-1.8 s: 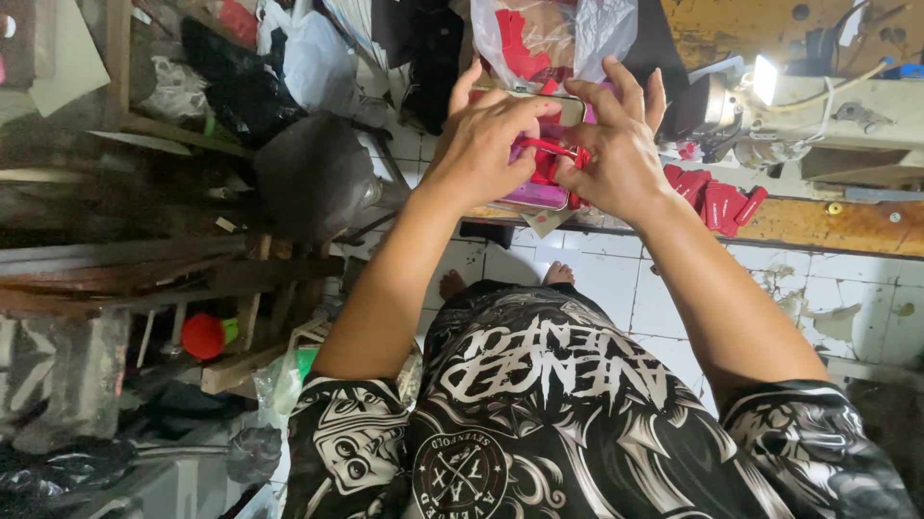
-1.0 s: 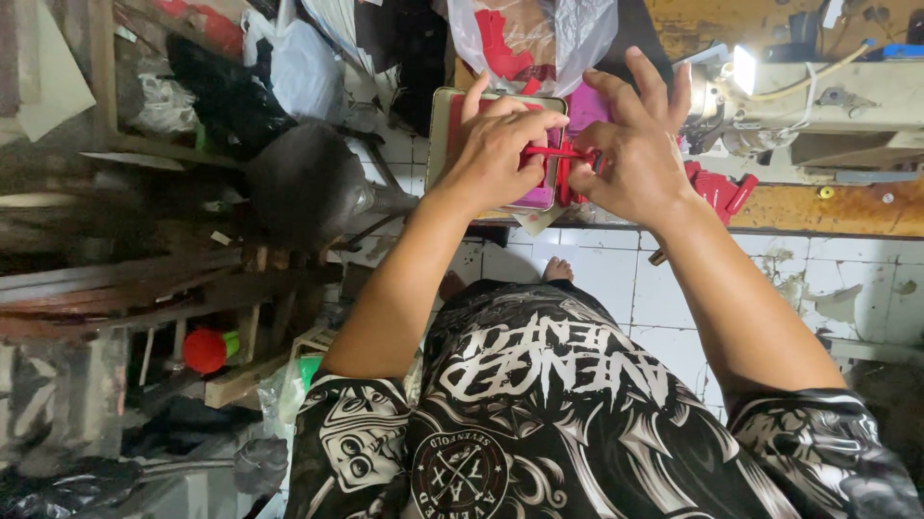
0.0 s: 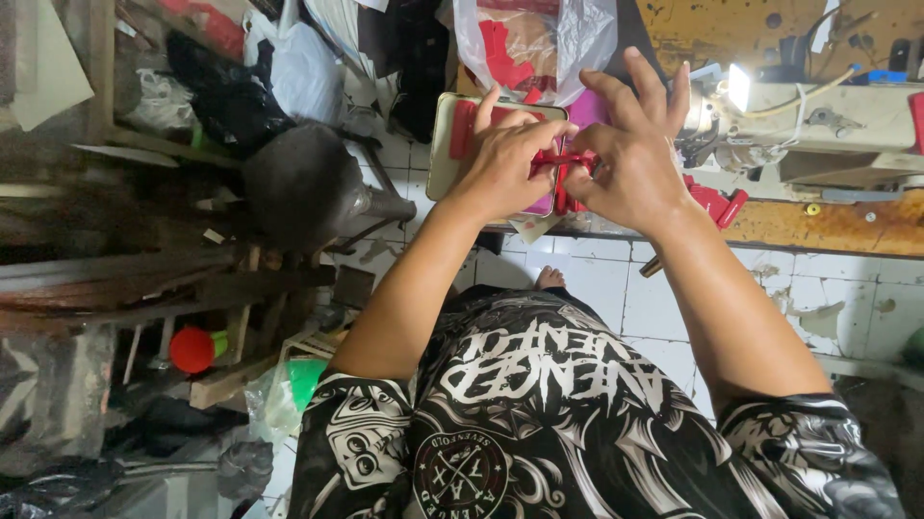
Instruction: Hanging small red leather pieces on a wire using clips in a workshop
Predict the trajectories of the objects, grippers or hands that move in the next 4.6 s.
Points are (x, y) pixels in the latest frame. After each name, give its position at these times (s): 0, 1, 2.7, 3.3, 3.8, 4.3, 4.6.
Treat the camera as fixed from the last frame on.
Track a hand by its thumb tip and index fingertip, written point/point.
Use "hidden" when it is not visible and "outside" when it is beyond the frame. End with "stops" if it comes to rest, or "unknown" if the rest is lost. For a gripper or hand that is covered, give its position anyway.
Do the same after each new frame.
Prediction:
red leather tag: (562, 160) (612, 167) outside outside outside outside outside
left hand: (547, 169)/(574, 136) (612, 182)/(631, 102) unknown
right hand: (575, 166)/(579, 156) (616, 194)/(623, 184) outside outside outside outside outside

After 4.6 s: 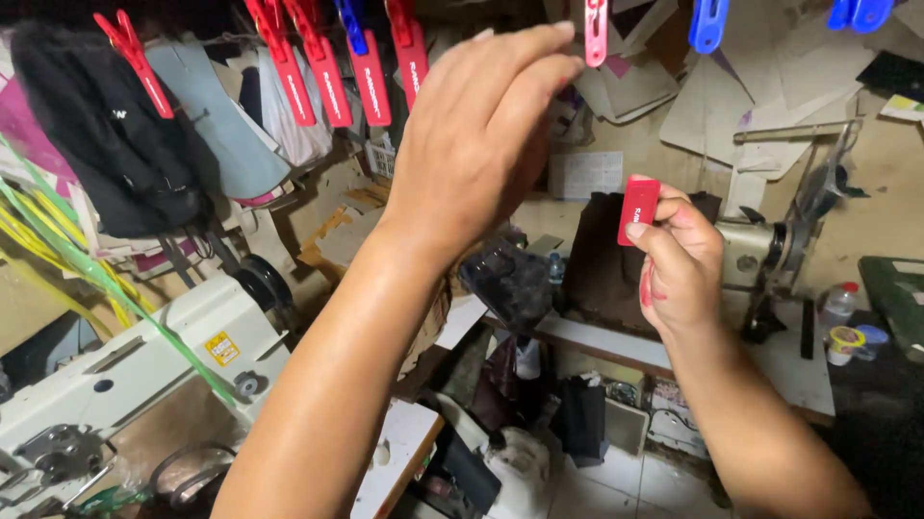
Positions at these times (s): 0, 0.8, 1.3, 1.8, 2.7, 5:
red leather tag: (638, 212) (569, 138) (549, 103) (548, 96) (548, 76) (476, 85)
red plastic clip: (595, 32) outside (548, 13) (552, 24) (554, 21) hidden
left hand: (545, 90)/(571, 65) outside outside/(506, 8) outside/(508, 30) outside/(520, 21) unknown
right hand: (634, 231)/(639, 225) (568, 157)/(577, 157) (548, 127)/(559, 127) (546, 118)/(558, 120) (547, 103)/(556, 105) (555, 168)/(548, 141)

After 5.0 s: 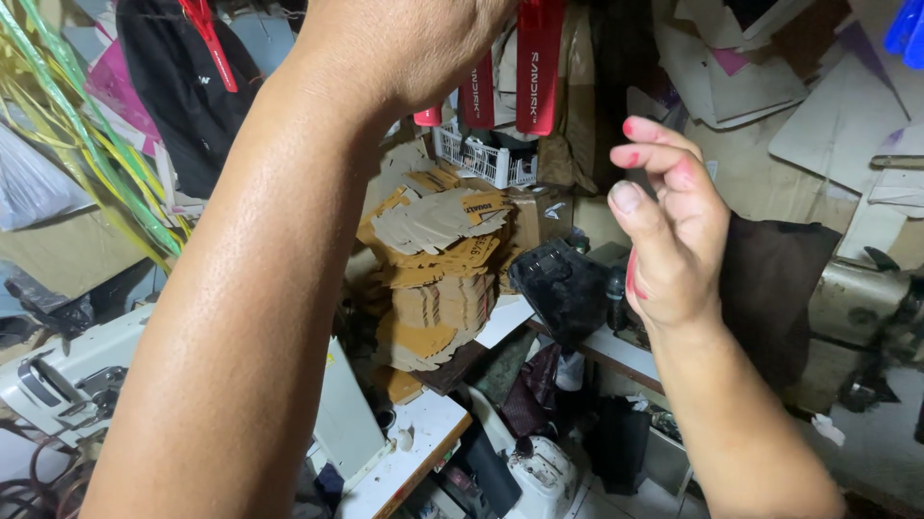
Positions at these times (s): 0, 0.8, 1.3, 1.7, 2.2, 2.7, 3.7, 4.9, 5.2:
right hand: (624, 194)/(620, 157) (507, 447)/(509, 447) outside outside outside unknown

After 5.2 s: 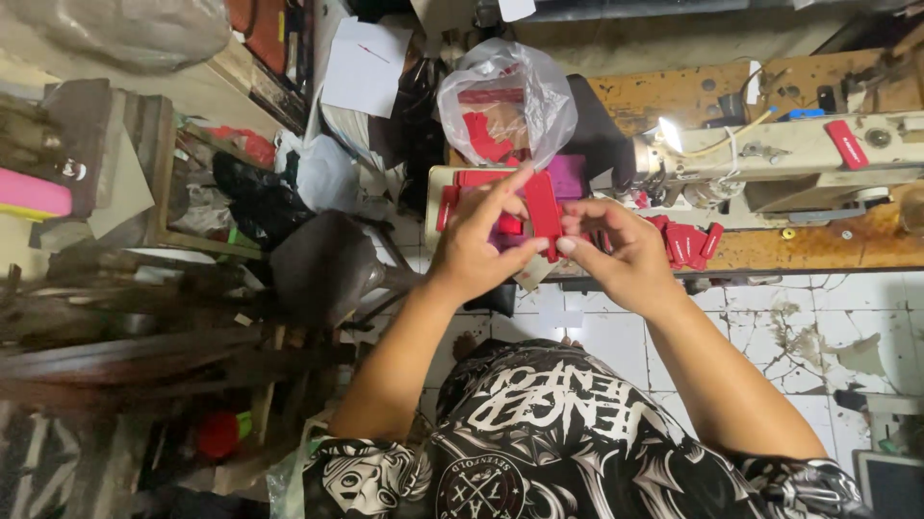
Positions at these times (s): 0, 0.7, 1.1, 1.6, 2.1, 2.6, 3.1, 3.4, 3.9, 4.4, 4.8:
red leather tag: (541, 211) (565, 188) (551, 191) (532, 204) (529, 209) (527, 210) (518, 209) (510, 211) (519, 215) (531, 214) (535, 211)
left hand: (543, 241)/(522, 168) (562, 206)/(551, 156) (554, 180)/(558, 155) (536, 196)/(538, 193) (532, 200)/(528, 204) (527, 200)/(527, 204) (505, 199)/(506, 205) (491, 203)/(490, 209) (496, 209)/(495, 215) (506, 211)/(504, 215) (512, 216)/(514, 207)
right hand: (564, 244)/(571, 215) (586, 206)/(587, 195) (550, 212)/(558, 207) (527, 209)/(531, 200) (524, 215)/(529, 219) (525, 215)/(530, 214) (525, 217)/(528, 214) (520, 216)/(523, 215) (535, 220)/(536, 214) (549, 215)/(551, 213) (550, 216)/(541, 208)

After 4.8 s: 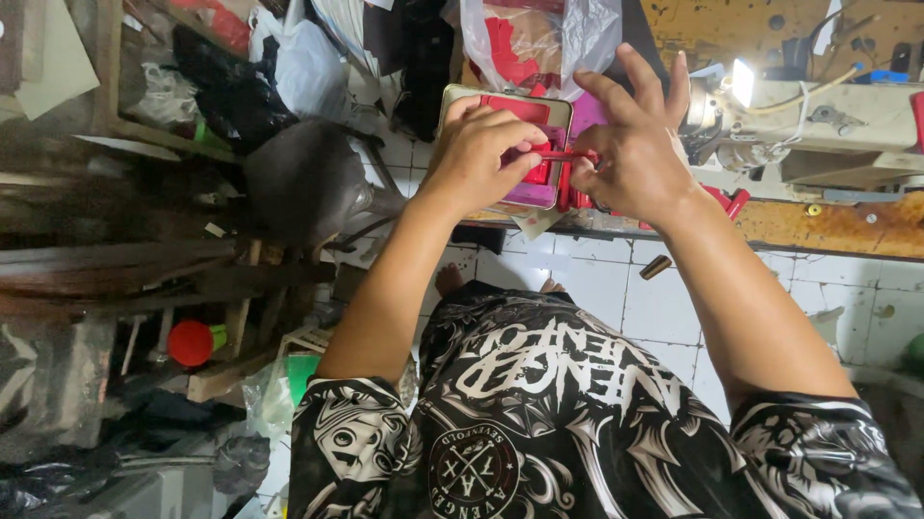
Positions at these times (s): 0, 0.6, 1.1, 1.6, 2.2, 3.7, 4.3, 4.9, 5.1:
red leather tag: (564, 154) (554, 155) (555, 152) (547, 144) (540, 143) (558, 158) (564, 161) (608, 156) (613, 161)
left hand: (538, 158)/(541, 147) (537, 153)/(537, 157) (521, 144)/(533, 143) (533, 158)/(555, 113) (524, 148)/(544, 113) (535, 163)/(565, 134) (549, 168)/(571, 135) (590, 157)/(620, 92) (614, 170)/(645, 95)
right hand: (581, 163)/(572, 152) (568, 178)/(571, 142) (550, 160)/(552, 156) (555, 160)/(566, 155) (547, 154)/(553, 150) (571, 165)/(584, 157) (567, 164)/(586, 158) (626, 175)/(625, 166) (615, 185)/(619, 178)

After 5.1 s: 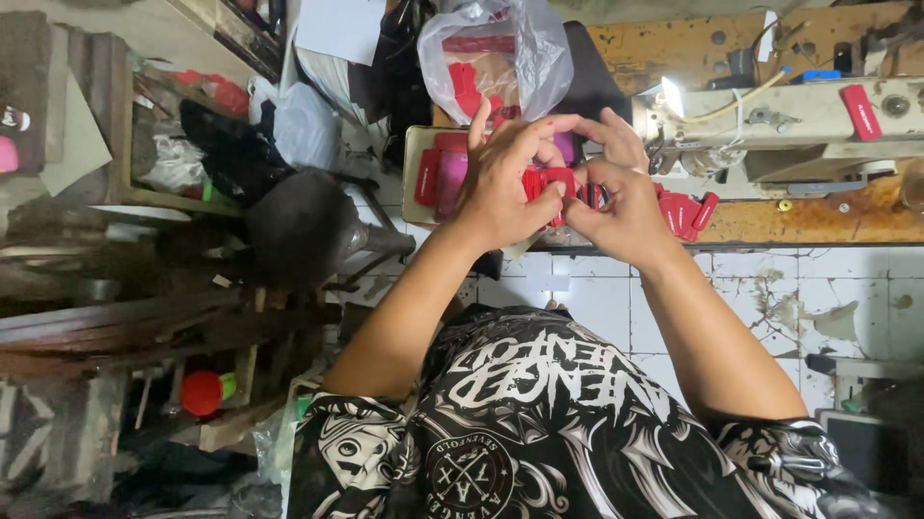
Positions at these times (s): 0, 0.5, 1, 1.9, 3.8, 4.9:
red leather tag: (559, 180) (623, 190) (621, 207) (691, 198) outside hidden
left hand: (560, 188)/(572, 120) (417, 229)/(372, 178) (418, 247)/(366, 216) (458, 283)/(446, 258) outside unknown
right hand: (567, 202)/(569, 195) (609, 209)/(614, 203) (614, 225)/(613, 215) (677, 223)/(677, 216) outside unknown

